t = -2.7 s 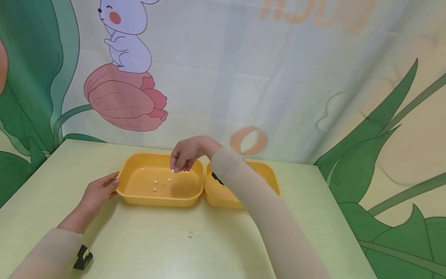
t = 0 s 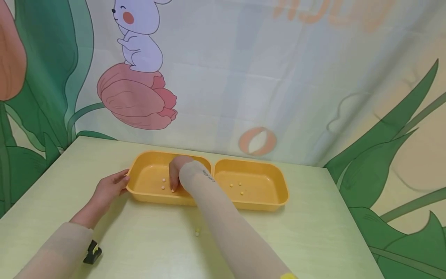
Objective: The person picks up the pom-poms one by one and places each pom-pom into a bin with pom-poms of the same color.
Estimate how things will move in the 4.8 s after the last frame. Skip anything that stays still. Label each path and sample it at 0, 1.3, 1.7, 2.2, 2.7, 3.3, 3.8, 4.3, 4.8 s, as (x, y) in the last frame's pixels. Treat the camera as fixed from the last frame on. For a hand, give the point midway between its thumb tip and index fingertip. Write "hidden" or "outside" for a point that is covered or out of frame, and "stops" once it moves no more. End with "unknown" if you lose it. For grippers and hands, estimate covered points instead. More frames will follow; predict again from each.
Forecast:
small yellow pom-pom: (198, 229) (198, 229) (198, 229) (198, 229) (198, 230) (199, 230) (198, 228) (209, 230) (229, 226)
right hand: (178, 181) (186, 174) (200, 199) (203, 221) (203, 223) (202, 224) (202, 223) (212, 224) (231, 221)

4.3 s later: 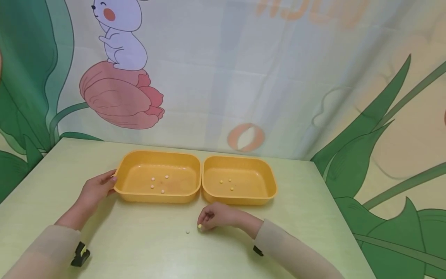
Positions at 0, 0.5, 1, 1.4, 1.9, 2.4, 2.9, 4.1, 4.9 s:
small yellow pom-pom: (199, 226) (219, 222) (239, 204) (249, 188) (247, 168) (241, 163) (239, 170) (242, 185) (242, 189)
right hand: (203, 221) (221, 216) (239, 201) (248, 185) (247, 168) (242, 162) (239, 168) (241, 182) (241, 183)

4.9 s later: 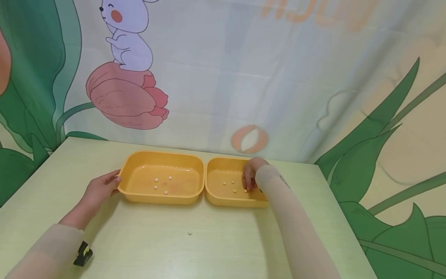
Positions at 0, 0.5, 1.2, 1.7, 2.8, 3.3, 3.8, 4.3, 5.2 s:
small white pom-pom: (190, 232) (190, 232) (190, 232) (190, 232) (190, 232) (190, 232) (191, 232) (187, 220) (180, 186)
right hand: (244, 185) (245, 182) (245, 167) (235, 178) (196, 226) (194, 227) (195, 227) (191, 216) (185, 183)

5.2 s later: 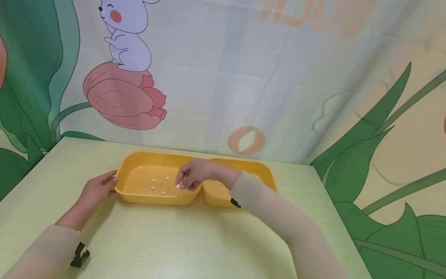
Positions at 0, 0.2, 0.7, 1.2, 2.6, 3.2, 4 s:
small white pom-pom: (178, 186) (175, 177) (170, 172) (169, 170) (175, 183) (177, 183) (178, 191)
right hand: (183, 184) (180, 175) (176, 170) (174, 168) (179, 176) (181, 175) (180, 168)

